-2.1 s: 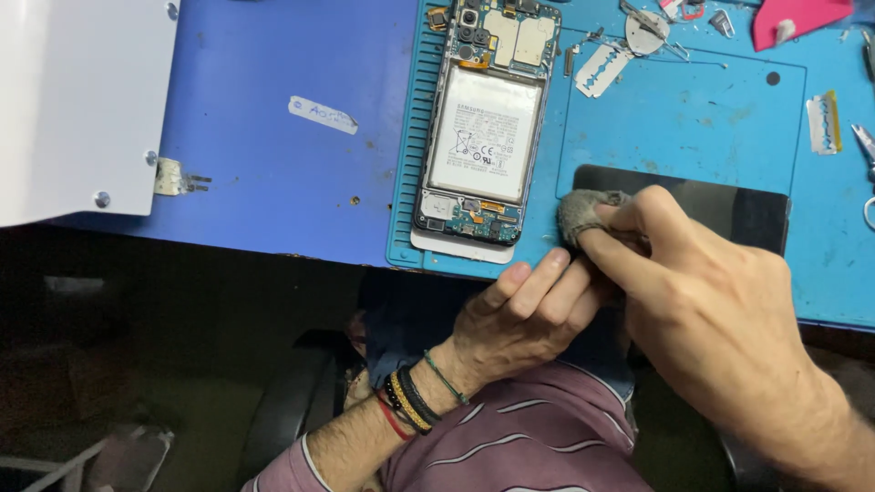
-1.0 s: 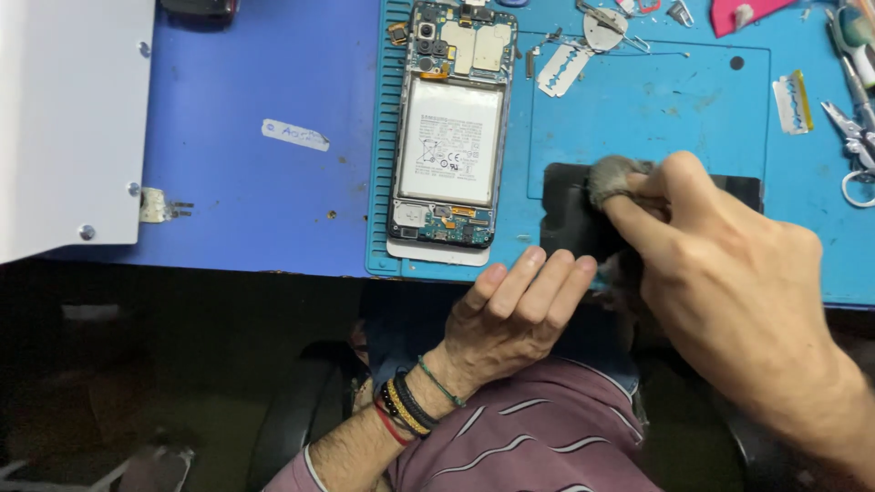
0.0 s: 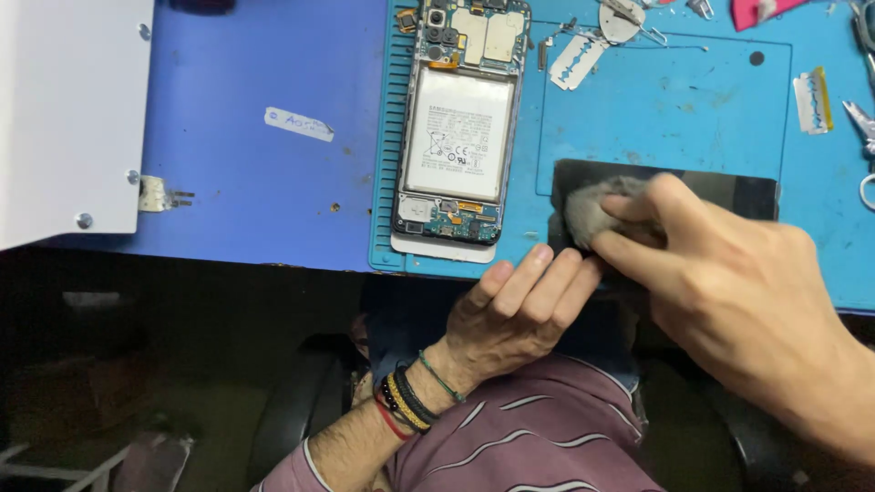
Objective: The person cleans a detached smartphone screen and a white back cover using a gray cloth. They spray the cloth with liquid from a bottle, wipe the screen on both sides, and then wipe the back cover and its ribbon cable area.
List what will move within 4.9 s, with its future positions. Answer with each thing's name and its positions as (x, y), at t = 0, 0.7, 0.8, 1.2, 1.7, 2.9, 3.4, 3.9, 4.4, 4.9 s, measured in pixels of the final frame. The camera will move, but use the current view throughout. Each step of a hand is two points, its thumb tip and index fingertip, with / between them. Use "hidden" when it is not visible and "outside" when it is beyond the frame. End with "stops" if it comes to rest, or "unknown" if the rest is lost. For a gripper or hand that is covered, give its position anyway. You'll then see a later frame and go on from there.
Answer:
gray cloth: (596, 209) (617, 155) (590, 215) (620, 178) (640, 249) (675, 189) (646, 260) (619, 213) (585, 185) (579, 225)
left hand: (577, 268)/(597, 257) (575, 271)/(598, 262) (572, 273)/(597, 265) (573, 282)/(589, 285) (575, 286)/(594, 289) (564, 285)/(597, 271) (561, 283)/(594, 272) (568, 281)/(591, 267) (578, 285)/(591, 292) (576, 283)/(590, 295)
right hand: (663, 243)/(605, 214) (660, 215)/(619, 183) (634, 239)/(603, 214) (658, 237)/(634, 208) (669, 286)/(653, 252) (722, 254)/(679, 214) (705, 302)/(665, 258) (671, 270)/(635, 224) (643, 247)/(599, 215) (634, 280)/(585, 241)

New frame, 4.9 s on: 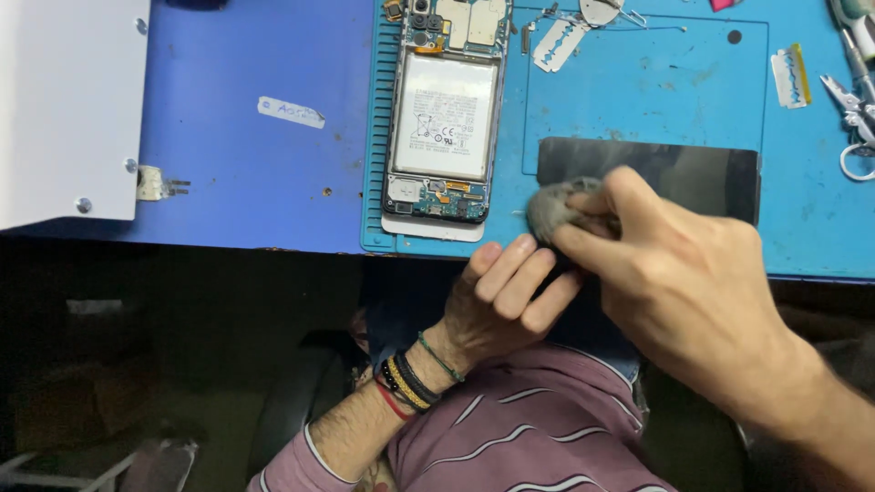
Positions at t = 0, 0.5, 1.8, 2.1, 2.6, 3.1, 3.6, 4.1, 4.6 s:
gray cloth: (555, 208) (671, 235) (700, 175) (720, 166) (739, 240) (767, 241) (759, 204) (725, 143) (576, 144)
left hand: (560, 267)/(571, 276) (554, 265)/(567, 277) (558, 270)/(574, 243) (557, 275)/(572, 247) (558, 275)/(571, 251) (559, 274)/(569, 252) (557, 275)/(567, 248) (546, 280)/(556, 250) (561, 280)/(557, 261)
right hand: (610, 258)/(561, 223) (730, 288)/(680, 249) (718, 226)/(711, 191) (732, 225)/(729, 194) (793, 220)/(784, 196) (804, 281)/(793, 247) (807, 243)/(792, 207) (700, 180)/(686, 147) (601, 190)/(605, 182)

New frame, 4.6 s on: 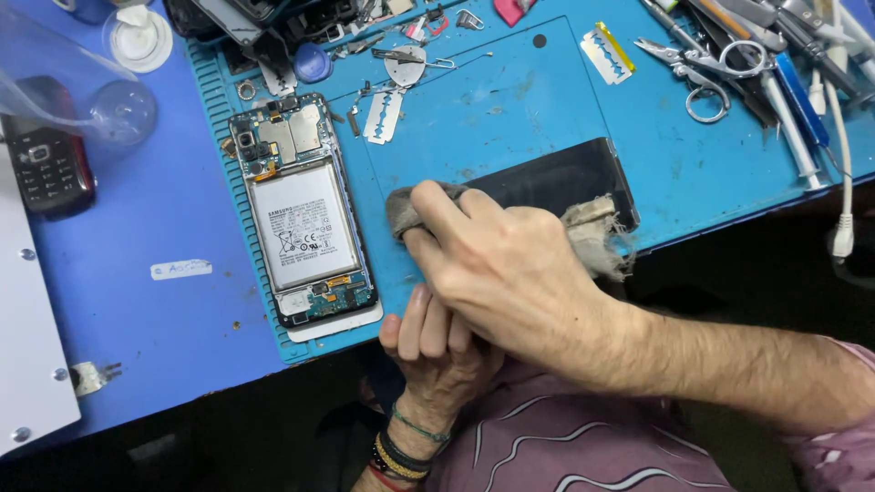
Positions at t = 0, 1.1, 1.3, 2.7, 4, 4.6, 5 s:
gray cloth: (407, 209) (744, 256) (714, 291) (666, 324) outside outside outside
clear plastic spray bottle: (75, 90) (75, 90) (75, 90) (75, 90) (17, 18) (378, 432) (367, 430)
left hand: (488, 303)/(463, 295) (475, 295)/(477, 293) (480, 296)/(466, 294) (529, 339)/(496, 318) outside outside outside
right hand: (446, 237)/(444, 230) (772, 284)/(760, 226) (743, 315)/(744, 254) (651, 335)/(652, 328) outside outside outside

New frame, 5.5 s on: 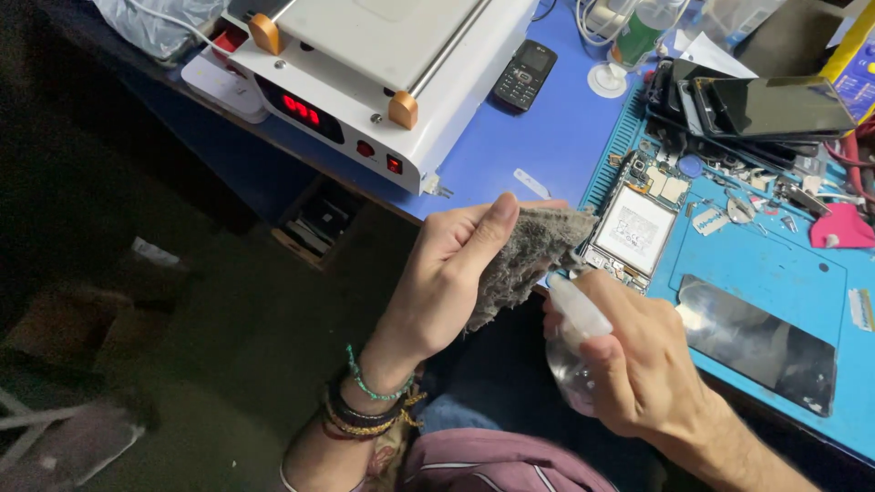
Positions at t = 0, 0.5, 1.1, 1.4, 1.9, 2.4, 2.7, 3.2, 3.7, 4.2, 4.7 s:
gray cloth: (530, 254) (556, 259) (584, 302) (673, 360) (740, 447) (710, 489) (838, 491) outside outside outside outside
detached black phone screen: (756, 343) (756, 343) (756, 343) (756, 343) (756, 343) (786, 366) (806, 383) (811, 398) (797, 382) (812, 385) (813, 385)
clear plastic spray bottle: (577, 362) (677, 151) (598, 89) stops
left hand: (515, 201)/(564, 202) (543, 208)/(572, 231) (577, 256)/(585, 280) (629, 335)/(637, 340) (780, 375)/(809, 328) (803, 418)/(811, 321) (795, 389)/(826, 355) (777, 386)/(799, 364) (771, 379)/(788, 367) (769, 377)/(779, 358) (769, 380)/(779, 347)
right hand: (589, 331)/(549, 299) (759, 67)/(736, 33) (665, 71)/(741, 2) (690, 362)/(684, 324) (753, 439)/(745, 452) outside/(718, 486) outside outside outside outside outside

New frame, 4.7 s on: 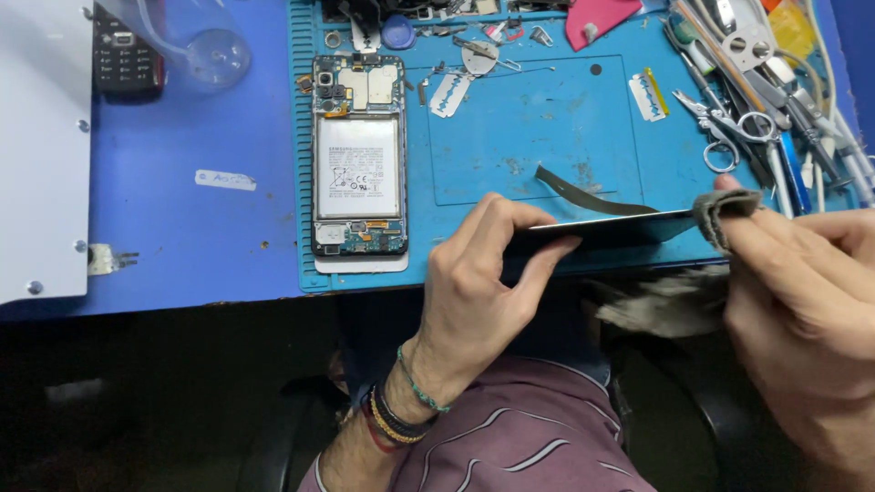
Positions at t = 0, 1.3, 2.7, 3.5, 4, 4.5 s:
gray cloth: (716, 221) (616, 236) (692, 186) (691, 156) (705, 143) (640, 189)
detached black phone screen: (604, 228) (653, 157) (636, 185) (619, 190) (611, 201) (582, 217)
left hand: (564, 247)/(542, 218) (656, 160)/(650, 125) (646, 188)/(634, 173) (654, 188)/(630, 178) (652, 198)/(630, 199) (632, 214)/(610, 213)
right hand: (740, 250)/(710, 219) (606, 269)/(599, 225) (662, 210)/(686, 161) (669, 218)/(689, 163) (702, 204)/(696, 156) (677, 222)/(658, 216)

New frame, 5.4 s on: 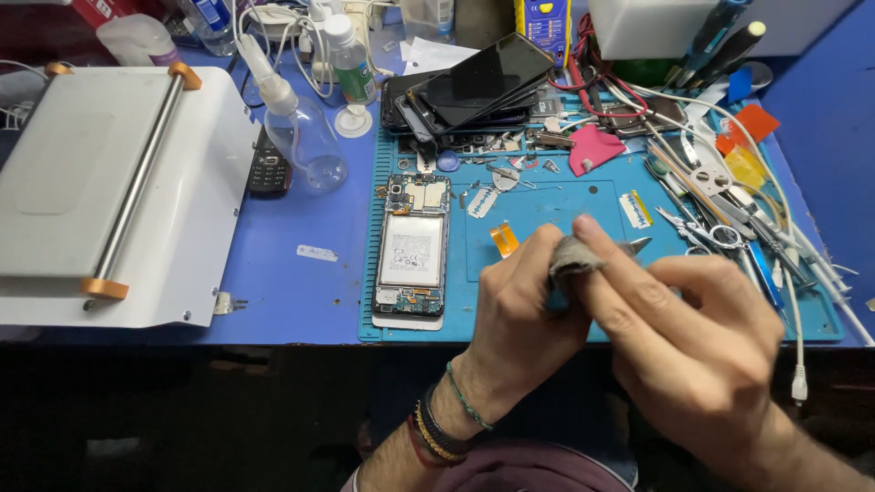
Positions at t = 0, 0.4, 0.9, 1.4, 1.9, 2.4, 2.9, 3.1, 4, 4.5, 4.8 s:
gray cloth: (573, 262) (561, 262) (608, 254) (590, 272) (735, 293) (628, 281) (633, 295) (653, 289) (592, 294) (527, 296) (646, 279)
detached black phone screen: (608, 257) (608, 251) (572, 274) (571, 303) (662, 284) (621, 284) (630, 295) (628, 293) (626, 294) (611, 289) (604, 294)
left hand: (593, 279)/(573, 268) (585, 280)/(569, 263) (597, 285)/(574, 278) (602, 301)/(594, 264) (613, 285)/(622, 272) (590, 293)/(606, 274) (600, 300)/(615, 286) (598, 301)/(613, 286) (548, 317)/(554, 295) (535, 324)/(543, 284) (550, 318)/(551, 291)
right hand: (615, 289)/(586, 258) (600, 288)/(584, 280) (630, 292)/(609, 263) (613, 303)/(598, 284) (744, 317)/(745, 278) (665, 327)/(639, 288) (675, 334)/(649, 294) (681, 326)/(659, 296) (632, 323)/(610, 303) (567, 326)/(547, 299) (684, 327)/(645, 287)

